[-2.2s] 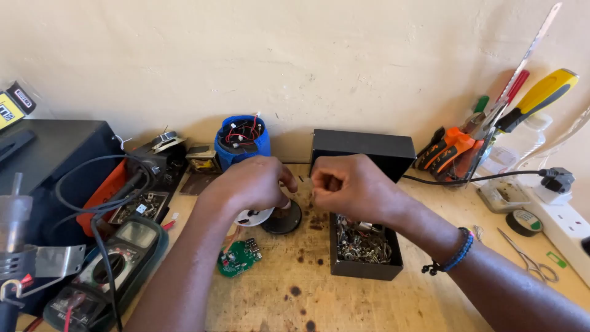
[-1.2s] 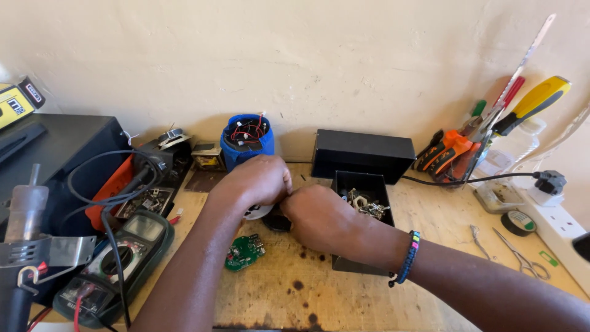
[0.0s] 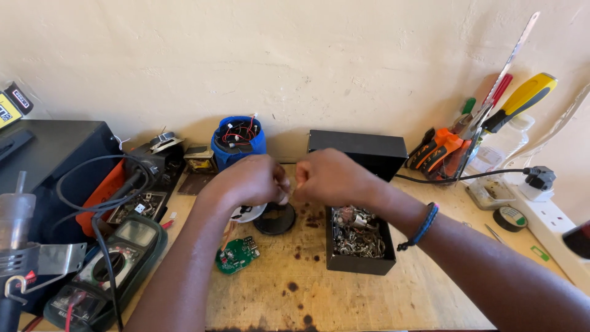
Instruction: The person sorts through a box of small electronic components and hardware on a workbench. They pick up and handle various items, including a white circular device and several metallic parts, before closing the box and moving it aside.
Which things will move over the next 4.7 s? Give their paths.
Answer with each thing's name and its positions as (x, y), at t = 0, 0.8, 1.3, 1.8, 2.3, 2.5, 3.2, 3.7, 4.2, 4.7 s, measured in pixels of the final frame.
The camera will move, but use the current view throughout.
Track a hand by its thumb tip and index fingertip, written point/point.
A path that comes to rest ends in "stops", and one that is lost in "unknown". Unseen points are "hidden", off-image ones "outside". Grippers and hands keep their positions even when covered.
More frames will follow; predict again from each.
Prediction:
white round device with orange loop: (247, 213) (247, 213) (247, 213) (247, 213) (247, 213) (247, 213) (247, 213) (247, 213) (246, 204) (257, 198)
small dark screw: hidden (320, 148) (318, 149) (316, 150) (315, 151) (315, 152) (311, 161) (306, 168) (302, 174) (312, 172)
left hand: (283, 203)/(283, 201) (310, 155)/(314, 154) (307, 148)/(315, 147) (309, 155)/(319, 150) (309, 155)/(316, 153) (308, 156)/(315, 153) (310, 161)/(313, 159) (303, 186)/(306, 180) (273, 196)/(273, 193) (275, 182)/(268, 192)
right hand: (299, 196)/(307, 194) (328, 148)/(318, 143) (336, 138)/(329, 134) (323, 147)/(317, 144) (320, 150)/(316, 146) (320, 151)/(315, 147) (319, 155)/(314, 154) (311, 172)/(305, 175) (311, 171)/(306, 174) (320, 156)/(313, 154)

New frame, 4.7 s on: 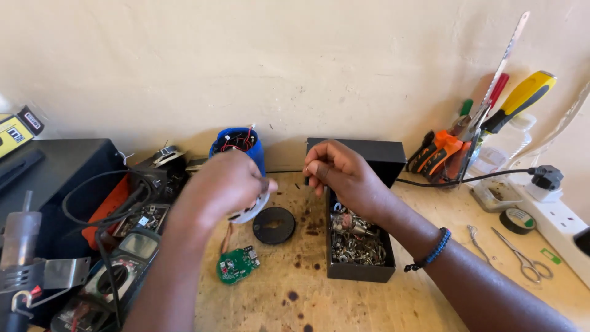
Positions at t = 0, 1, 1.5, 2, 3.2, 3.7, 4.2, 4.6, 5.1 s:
white round device with orange loop: (251, 208) (306, 197) (304, 199) (306, 200) (293, 204) (289, 205) (263, 211) (246, 217) (248, 220)
left hand: (268, 192)/(262, 202) (302, 174)/(290, 181) (302, 170)/(292, 181) (297, 180)/(293, 184) (299, 167)/(299, 182) (295, 170)/(298, 183) (290, 197)/(281, 200) (267, 210)/(259, 208) (314, 199)/(319, 205)
right hand: (314, 164)/(307, 162) (309, 165)/(306, 165) (310, 164)/(304, 163) (307, 168)/(303, 167) (307, 182)/(307, 175) (305, 183)/(304, 176) (304, 190)/(300, 188) (309, 185)/(303, 184) (360, 177)/(356, 176)

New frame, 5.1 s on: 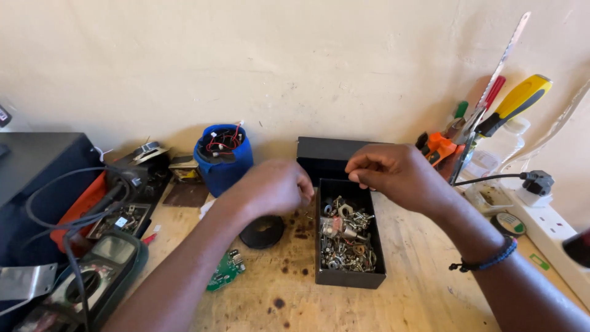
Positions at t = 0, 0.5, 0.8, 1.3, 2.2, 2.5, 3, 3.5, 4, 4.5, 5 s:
open black box of hardware: (349, 234) (349, 234) (349, 234) (353, 232) (367, 235) (368, 246) (368, 246) (367, 236) (365, 237) (361, 230) (363, 235)
left hand: (306, 199)/(311, 205) (304, 208)/(308, 208) (292, 200)/(290, 203) (335, 178)/(326, 206) (313, 142)/(320, 181) (303, 140)/(314, 177) (300, 144)/(315, 178) (351, 161)/(329, 197) (344, 184)/(340, 186) (337, 173)/(338, 173) (340, 174)/(338, 171)
right hand: (353, 176)/(349, 175) (348, 182)/(342, 181) (348, 181)/(341, 181) (359, 195)/(354, 186) (372, 182)/(371, 181) (303, 238)/(295, 242) (295, 229)/(301, 227) (363, 224)/(358, 206) (355, 191)/(347, 190) (363, 190)/(357, 188) (363, 212)/(366, 198)

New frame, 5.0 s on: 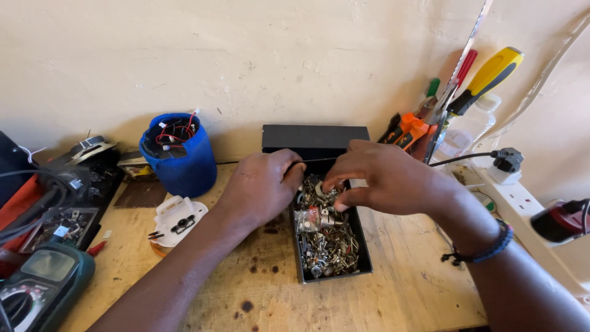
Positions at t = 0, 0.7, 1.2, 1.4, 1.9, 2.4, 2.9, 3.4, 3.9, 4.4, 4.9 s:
tiny brass-colored screw: hidden hidden hidden hidden hidden hidden (317, 177) (314, 165) hidden hidden hidden
left hand: (304, 166)/(303, 163) (300, 164)/(302, 160) (301, 168)/(304, 165) (299, 165)/(301, 163) (299, 166)/(301, 165) (299, 167)/(300, 166) (299, 162)/(304, 164) (299, 166)/(309, 154) (292, 165)/(301, 160) (238, 195)/(243, 204) (273, 175)/(273, 197)
right hand: (328, 207)/(332, 191) (319, 186)/(318, 194) (332, 218)/(322, 200) (328, 199)/(320, 199) (327, 189)/(317, 195) (326, 203)/(314, 190) (320, 179)/(307, 152) (317, 167)/(311, 146) (306, 173)/(303, 155) (308, 176)/(304, 160) (327, 182)/(320, 166)

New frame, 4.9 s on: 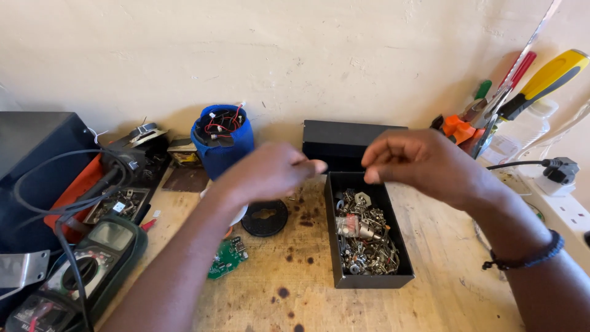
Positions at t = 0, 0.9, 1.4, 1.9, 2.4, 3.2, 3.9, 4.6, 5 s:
clump of washers and metal parts: hidden hidden (367, 176) (370, 172) (364, 166) (359, 153) hidden hidden hidden
silver potentiometer: hidden hidden hidden hidden hidden hidden hidden (389, 193) (378, 226)
left hand: (314, 169)/(311, 190) (344, 173)/(346, 168) (346, 172)/(349, 166) (344, 172)/(347, 168) (342, 171)/(346, 168) (346, 175)/(344, 178) (370, 204)/(359, 197) (353, 193)/(355, 178) (349, 192)/(353, 180)
right hand: (368, 179)/(361, 163) (367, 224)/(355, 186) (382, 190)/(357, 171) (387, 177)/(351, 166) (363, 174)/(349, 173) (353, 158)/(342, 152) (359, 155)/(343, 155) (363, 170)/(364, 184) (365, 200)/(359, 192)

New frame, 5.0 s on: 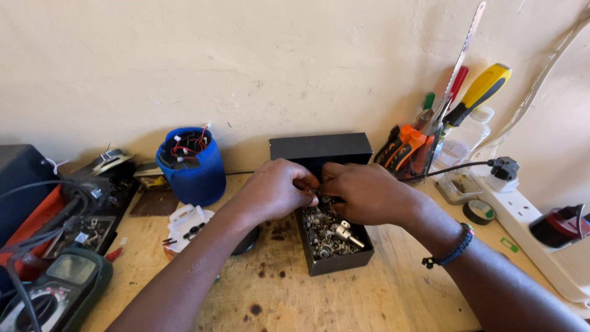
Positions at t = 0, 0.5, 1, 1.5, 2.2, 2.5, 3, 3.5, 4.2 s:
cluster of small screws: hidden hidden (327, 196) (324, 175) (323, 173) (321, 172) (324, 173) (329, 177) (327, 177)
left hand: (316, 202)/(320, 190) (315, 201)/(320, 188) (317, 200)/(321, 186) (323, 182)/(324, 171) (312, 181)/(317, 167) (316, 174)/(319, 168) (312, 162)/(317, 172) (327, 175)/(324, 183) (318, 173)/(325, 177)
right hand: (333, 208)/(328, 201) (334, 208)/(330, 202) (329, 191)/(327, 190) (330, 173)/(322, 167) (340, 164)/(323, 164) (332, 175)/(319, 164) (336, 178)/(322, 167) (335, 176)/(322, 171) (338, 171)/(325, 169)

